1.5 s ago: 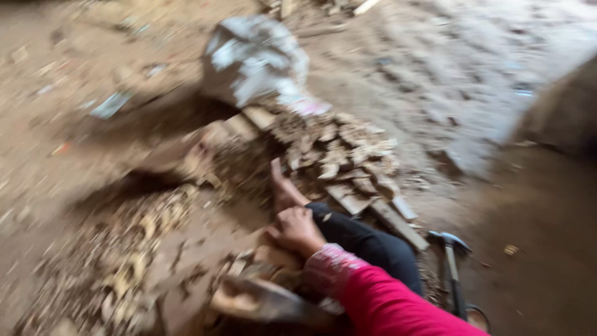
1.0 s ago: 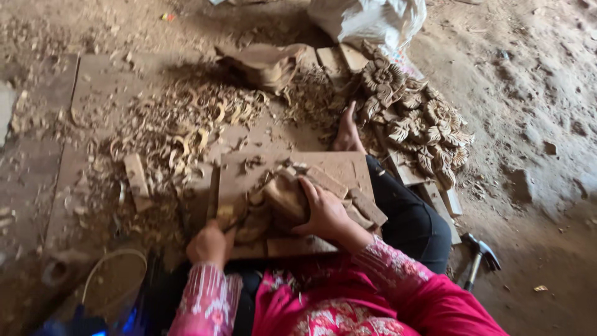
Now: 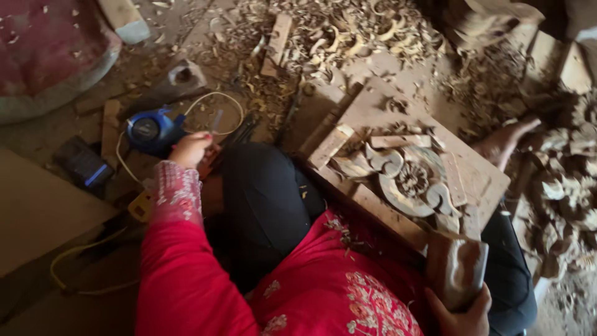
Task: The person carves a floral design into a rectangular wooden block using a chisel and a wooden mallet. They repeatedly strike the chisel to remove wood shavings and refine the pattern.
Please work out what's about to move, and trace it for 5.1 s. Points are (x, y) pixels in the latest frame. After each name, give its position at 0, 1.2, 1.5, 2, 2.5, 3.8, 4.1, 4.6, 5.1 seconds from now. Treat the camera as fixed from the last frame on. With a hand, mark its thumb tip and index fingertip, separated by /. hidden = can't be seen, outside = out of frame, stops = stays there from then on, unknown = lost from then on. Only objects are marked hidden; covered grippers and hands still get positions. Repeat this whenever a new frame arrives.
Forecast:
wooden mallet: (456, 271) (460, 273) (453, 281) (457, 287) (457, 282) (445, 280) (510, 317) (508, 332) (503, 331)
thin steel carving chisel: hidden hidden (231, 157) (283, 168) (340, 181) (339, 181) (342, 186) (512, 300) (510, 236)
left hand: (214, 134)/(221, 130) (231, 168)/(223, 164) (271, 161)/(263, 156) (371, 168)/(362, 165) (353, 182)/(350, 180) (348, 183)/(348, 183) (348, 187)/(352, 191) (515, 297)/(498, 291) (550, 247)/(533, 249)
right hand: (428, 293)/(480, 282) (427, 293)/(481, 279) (422, 302)/(475, 293) (430, 312)/(479, 297) (429, 308)/(479, 292) (424, 306)/(470, 289) (473, 335)/outside (476, 334)/outside (468, 332)/outside

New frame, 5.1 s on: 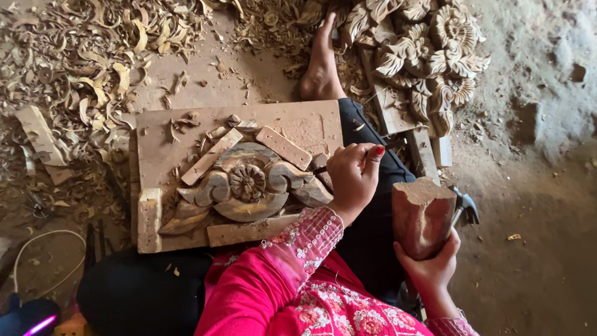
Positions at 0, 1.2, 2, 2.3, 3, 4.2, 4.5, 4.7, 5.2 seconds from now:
wooden mallet: (423, 220) (497, 159) (427, 201) (482, 215) (478, 230) (403, 229) (398, 225) (439, 221) (424, 211)
thin steel carving chisel: (350, 161) (361, 163) (362, 175) (365, 178) (361, 186) (346, 188) (345, 190) (347, 182) (346, 175)
left hand: (382, 147)/(376, 154) (385, 154)/(375, 163) (388, 172)/(372, 176) (387, 178)/(370, 182) (382, 191)/(363, 189) (373, 195)/(355, 191) (371, 195)/(352, 190) (373, 191)/(355, 188) (371, 175)/(354, 175)
right hand: (398, 245)/(448, 225) (461, 191)/(495, 140) (437, 227)/(464, 184) (448, 228)/(449, 196) (451, 247)/(449, 206) (413, 249)/(420, 210) (410, 240)/(409, 210) (425, 238)/(418, 203) (418, 225)/(424, 183)

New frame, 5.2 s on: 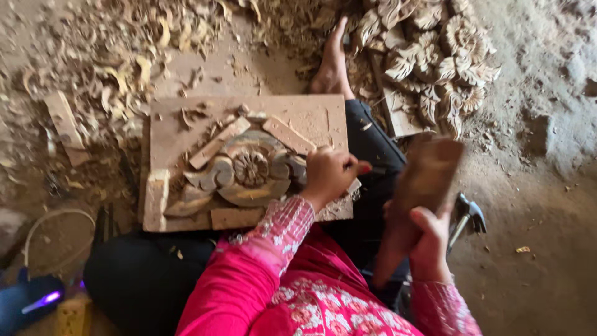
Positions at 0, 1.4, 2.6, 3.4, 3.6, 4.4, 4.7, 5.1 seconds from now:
wooden mallet: (420, 201) (408, 87) (354, 169) (357, 167) (414, 142) (425, 101) (379, 90) (376, 70)
thin steel carving chisel: (347, 165) (316, 122) (257, 128) (330, 127) (346, 129) (335, 119) (323, 117) (316, 107)
left hand: (371, 165)/(355, 166) (341, 103)/(335, 110) (272, 138)/(273, 137) (312, 139)/(324, 136) (318, 139)/(325, 141) (310, 145)/(315, 136) (311, 142)/(308, 129) (309, 138)/(303, 126)
right hand: (413, 212)/(422, 174) (405, 118)/(426, 54) (354, 206)/(383, 152) (358, 203)/(390, 159) (382, 173)/(432, 138) (392, 135)/(441, 93) (381, 118)/(417, 79) (380, 101)/(410, 59)

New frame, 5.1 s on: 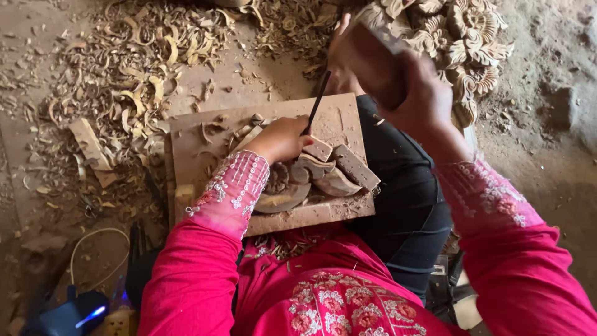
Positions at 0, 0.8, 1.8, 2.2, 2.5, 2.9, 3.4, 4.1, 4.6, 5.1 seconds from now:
wooden mallet: (371, 63) (331, 43) (290, 66) (240, 45) (229, 55) (250, 103) (211, 138) (361, 176) (361, 175) (327, 130)
thin steel carving chisel: (315, 107) (299, 110) (273, 128) (260, 132) (260, 135) (267, 154) (253, 171) (250, 163) (262, 166) (266, 166)
left hand: (311, 139)/(305, 127) (300, 141)/(293, 132) (292, 142)/(283, 144) (286, 144)/(278, 150) (286, 146)/(278, 151) (281, 154)/(276, 159) (276, 161)/(272, 164) (274, 160)/(271, 160) (286, 161)/(278, 161) (289, 160)/(281, 162)
right hand: (378, 94)/(405, 48) (351, 80)/(359, 27) (300, 82)/(290, 30) (277, 86)/(246, 27) (266, 90)/(228, 19) (272, 113)/(218, 96) (246, 148)/(187, 137) (365, 218)/(388, 162) (365, 213)/(388, 158) (337, 185)/(368, 109)

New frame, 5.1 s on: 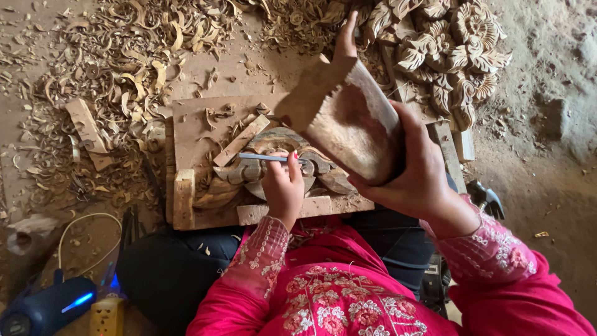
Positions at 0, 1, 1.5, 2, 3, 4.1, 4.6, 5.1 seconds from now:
wooden mallet: (347, 121) (322, 38) (351, 53) (379, 75) (418, 139) (463, 174) (411, 205) (376, 161)
thin steel carving chisel: (272, 159) (293, 115) (313, 113) (328, 120) (360, 141) (342, 165) (342, 190) (274, 118)
left hand: (295, 155)/(287, 155) (304, 130)/(297, 129) (315, 135)/(306, 129) (319, 140)/(317, 134) (358, 146)/(359, 139) (374, 163)/(375, 168) (363, 234)/(354, 227) (280, 128)/(268, 120)
right hand: (351, 177)/(390, 103) (333, 71)/(341, 12) (373, 93)/(382, 32) (390, 116)/(409, 55) (407, 175)/(458, 132) (423, 215)/(470, 161) (402, 235)/(441, 180) (377, 200)/(410, 140)

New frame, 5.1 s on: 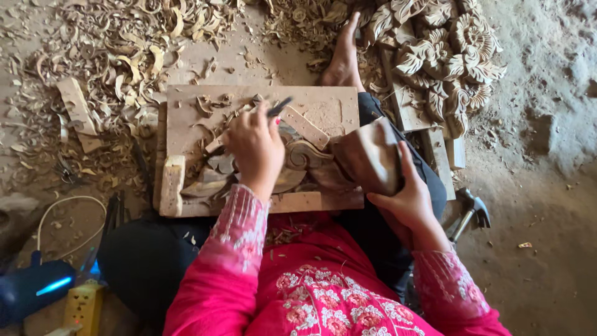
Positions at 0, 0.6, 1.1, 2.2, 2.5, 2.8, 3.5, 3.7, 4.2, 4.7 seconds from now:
wooden mallet: (369, 161) (365, 158) (367, 111) (373, 32) (395, 28) (388, 26) (344, 28) (337, 24) (291, 64) (277, 78)
thin steel carving chisel: (272, 112) (268, 127) (282, 121) (304, 110) (315, 109) (320, 110) (312, 109) (304, 112) (288, 126) (290, 135)
left hand: (277, 122)/(266, 114) (294, 132)/(288, 132) (300, 133)/(293, 132) (313, 125)/(307, 125) (323, 127)/(315, 122) (323, 129)/(315, 120) (320, 128)/(310, 124) (317, 127)/(307, 126) (307, 131)/(297, 132) (304, 136)/(298, 142)
right hand: (369, 199)/(404, 142) (364, 197)/(397, 148) (363, 164)/(408, 107) (345, 55)/outside (365, 56)/(397, 2) (365, 59)/outside (353, 62)/(359, 9) (343, 63)/(351, 8) (320, 82)/(285, 30) (305, 95)/(259, 53)

